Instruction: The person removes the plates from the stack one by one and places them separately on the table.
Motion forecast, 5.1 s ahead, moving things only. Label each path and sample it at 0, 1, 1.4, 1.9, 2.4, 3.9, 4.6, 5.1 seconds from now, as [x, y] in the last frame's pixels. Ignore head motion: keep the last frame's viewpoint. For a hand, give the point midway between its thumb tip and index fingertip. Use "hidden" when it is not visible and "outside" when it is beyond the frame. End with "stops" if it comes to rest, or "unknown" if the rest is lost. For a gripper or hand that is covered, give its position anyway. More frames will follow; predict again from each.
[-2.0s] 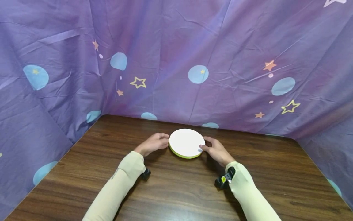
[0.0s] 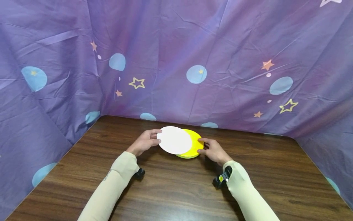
white plate: [174, 140] [156, 136] [145, 135] [141, 132] [143, 132] stops
left hand: [167, 135] [149, 133] [139, 132] [135, 131] [135, 130] [155, 127] [171, 136] [173, 138]

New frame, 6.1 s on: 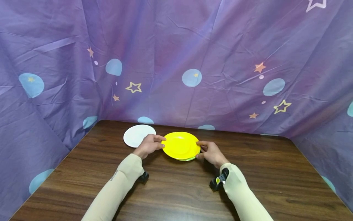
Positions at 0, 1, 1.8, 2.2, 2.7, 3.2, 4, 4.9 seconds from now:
yellow plate: [180, 145] [169, 142] [156, 137] [148, 134] [137, 133] [130, 131] [107, 131] [106, 133]
left hand: [170, 142] [161, 138] [149, 136] [141, 134] [129, 134] [123, 133] [104, 137] [100, 136]

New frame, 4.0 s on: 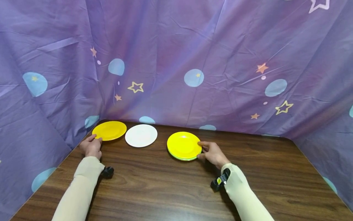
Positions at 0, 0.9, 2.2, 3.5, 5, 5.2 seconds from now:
yellow plate: [184, 145] [184, 145] [184, 145] [183, 145] [172, 145] [168, 144]
left hand: [106, 136] [101, 135] [154, 131] [171, 140] [164, 142] [160, 142]

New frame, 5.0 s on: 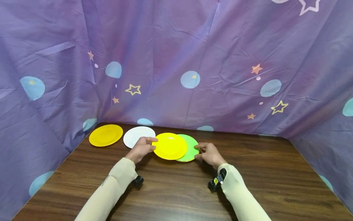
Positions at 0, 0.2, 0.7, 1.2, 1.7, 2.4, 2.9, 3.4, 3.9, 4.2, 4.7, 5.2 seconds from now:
yellow plate: [170, 146] [166, 146] [158, 149] [141, 158] [132, 167] [127, 165] stops
green plate: [190, 148] [190, 148] [190, 148] [190, 148] [190, 148] [190, 148] [190, 148] [190, 148] [190, 148] [183, 147] stops
left hand: [162, 143] [158, 144] [150, 147] [136, 154] [128, 158] [125, 153] [132, 144] [150, 135] [169, 143] [170, 147] stops

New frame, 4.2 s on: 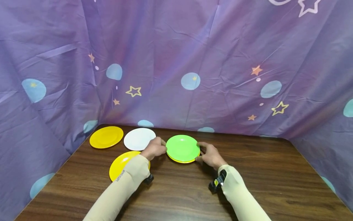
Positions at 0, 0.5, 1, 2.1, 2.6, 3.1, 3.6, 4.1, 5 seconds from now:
green plate: [183, 148] [183, 148] [184, 149] [193, 147] [204, 146] [218, 146] [221, 146] stops
right hand: [201, 151] [203, 150] [202, 150] [209, 147] [220, 145] [234, 146] [238, 146] [239, 148] [241, 147]

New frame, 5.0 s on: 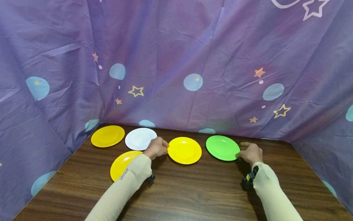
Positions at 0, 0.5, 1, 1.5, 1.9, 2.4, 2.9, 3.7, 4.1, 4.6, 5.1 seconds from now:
yellow plate: [185, 150] [185, 150] [185, 150] [187, 151] [187, 150] [188, 150] [188, 152] [199, 155] [212, 155] [225, 169] [228, 181]
right hand: [242, 149] [228, 145] [211, 147] [205, 152] [204, 152] [203, 152] [205, 151] [214, 150] [225, 151] [241, 164] [245, 174]

